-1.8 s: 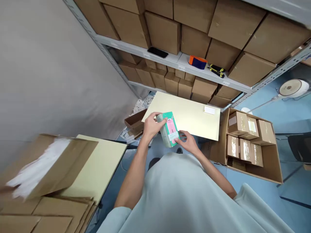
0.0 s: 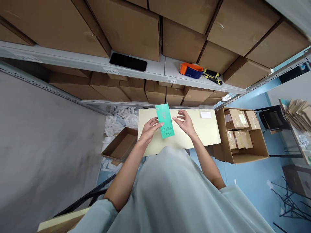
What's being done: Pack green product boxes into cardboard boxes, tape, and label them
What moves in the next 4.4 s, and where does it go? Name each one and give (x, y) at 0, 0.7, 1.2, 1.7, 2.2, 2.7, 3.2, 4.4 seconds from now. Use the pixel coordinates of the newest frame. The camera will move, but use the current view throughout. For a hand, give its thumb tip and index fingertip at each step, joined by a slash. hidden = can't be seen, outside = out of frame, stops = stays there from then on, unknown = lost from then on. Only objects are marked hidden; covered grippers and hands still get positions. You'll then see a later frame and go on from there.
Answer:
green product box: (165, 120) (171, 122) (169, 122) (166, 121) (167, 123) (169, 122) (160, 132) (145, 123)
left hand: (164, 123)/(159, 118) (166, 134)/(166, 128) (166, 132)/(161, 128) (167, 133)/(158, 127) (167, 135)/(159, 131) (156, 126)/(159, 130) (155, 126)/(160, 130) (144, 135)/(144, 133)
right hand: (171, 118)/(176, 110) (172, 111)/(174, 106) (170, 112)/(173, 108) (168, 114)/(173, 107) (170, 114)/(176, 108) (174, 120)/(176, 114) (165, 138)/(165, 133) (146, 113)/(147, 112)

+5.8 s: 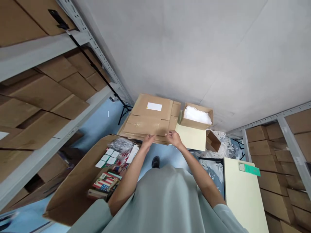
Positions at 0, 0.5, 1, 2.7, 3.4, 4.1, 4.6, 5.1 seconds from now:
cardboard shipping box with white label: (152, 116) (148, 116) (163, 106) (270, 211) (272, 211) (270, 211) (267, 209) (267, 215)
right hand: (166, 135)/(168, 134) (156, 131)/(160, 133) unknown

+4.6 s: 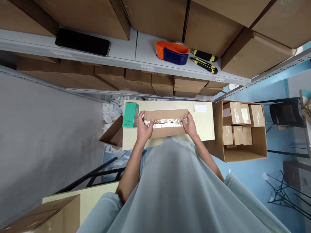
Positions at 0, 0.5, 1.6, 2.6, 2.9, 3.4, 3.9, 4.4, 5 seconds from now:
orange and blue tape dispenser: (173, 52) (173, 52) (173, 52) (172, 111) (170, 123) (172, 136) (173, 134) (186, 117) (183, 117)
left hand: (154, 119)/(147, 112) (160, 120)/(151, 107) (168, 103)/(162, 91) (168, 127)/(168, 124) (163, 135)/(163, 129) (160, 135)/(161, 134) (150, 128)/(150, 129) (151, 113)/(149, 114) (155, 114)/(155, 115)
right hand: (182, 118)/(183, 120) (185, 118)/(186, 119) (185, 98)/(186, 96) (168, 123)/(167, 118) (168, 133)/(168, 130) (173, 145)/(180, 142) (174, 141)/(182, 139) (184, 121)/(193, 123) (180, 121)/(190, 123)

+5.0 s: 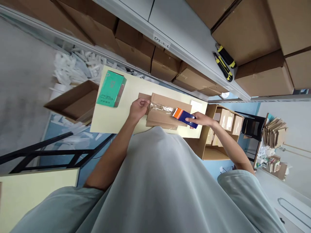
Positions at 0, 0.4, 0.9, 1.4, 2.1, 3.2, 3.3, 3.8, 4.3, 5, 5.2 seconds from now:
cardboard shipping box with white label: (165, 112) (169, 112) (173, 114) (183, 117) (183, 117) (181, 118) (178, 116) (175, 116) (174, 110) (172, 109) (170, 113)
orange and blue tape dispenser: (185, 117) (188, 117) (190, 120) (211, 122) (203, 116) (205, 47) stops
left hand: (149, 101)/(149, 102) (165, 106)/(155, 91) (175, 119)/(168, 100) (179, 121)/(169, 101) (177, 120)/(170, 102) (159, 108)/(149, 99) (165, 111)/(153, 101) (157, 105)/(157, 108) (145, 121)/(146, 114) (146, 105)/(142, 101) (144, 113)/(140, 111)
right hand: (183, 121)/(189, 125) (185, 121)/(191, 125) (186, 124)/(193, 128) (208, 127)/(211, 128) (199, 120)/(200, 119) (193, 112)/(197, 106) (185, 115)/(190, 111) (189, 114)/(187, 109) (183, 127)/(184, 120) (188, 117)/(190, 112) (182, 123)/(185, 117)

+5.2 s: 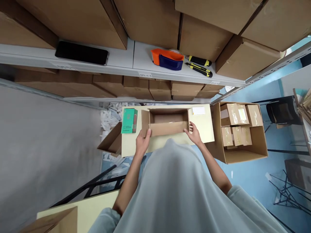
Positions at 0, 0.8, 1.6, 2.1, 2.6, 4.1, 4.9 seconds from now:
cardboard shipping box with white label: (168, 121) (169, 126) (131, 171) outside outside outside outside
left hand: (150, 128)/(149, 128) (161, 138)/(150, 128) (133, 189)/(101, 190) outside outside outside outside
right hand: (185, 127)/(188, 122) (186, 127)/(187, 120) (161, 159)/(159, 155) outside/(95, 225) unknown

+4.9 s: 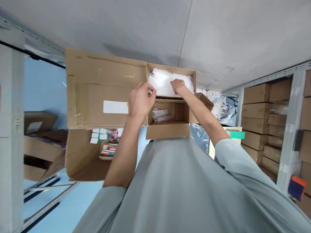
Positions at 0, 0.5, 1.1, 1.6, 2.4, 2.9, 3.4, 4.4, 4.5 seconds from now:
cardboard shipping box with white label: (168, 117) (168, 117) (168, 117) (168, 117) (168, 117) (168, 117) (166, 115) (242, 167) (245, 172)
white foam packing wad: hidden hidden hidden (178, 103) (180, 112) stops
white foam packing piece: hidden hidden hidden hidden hidden (170, 104) (169, 112) stops
left hand: (154, 91)/(153, 92) (164, 93)/(164, 89) (165, 95)/(165, 88) (179, 106)/(178, 97) (159, 98)/(161, 95) (160, 109)/(159, 99) (143, 122)/(138, 118) (232, 151)/(227, 148) (238, 154)/(234, 151)
right hand: (173, 90)/(174, 85) (178, 87)/(178, 83) (185, 88)/(184, 87) (183, 101)/(185, 101) (181, 92)/(179, 89) (173, 106)/(171, 106) (197, 116)/(200, 113) (243, 186)/(240, 187) (242, 191)/(239, 191)

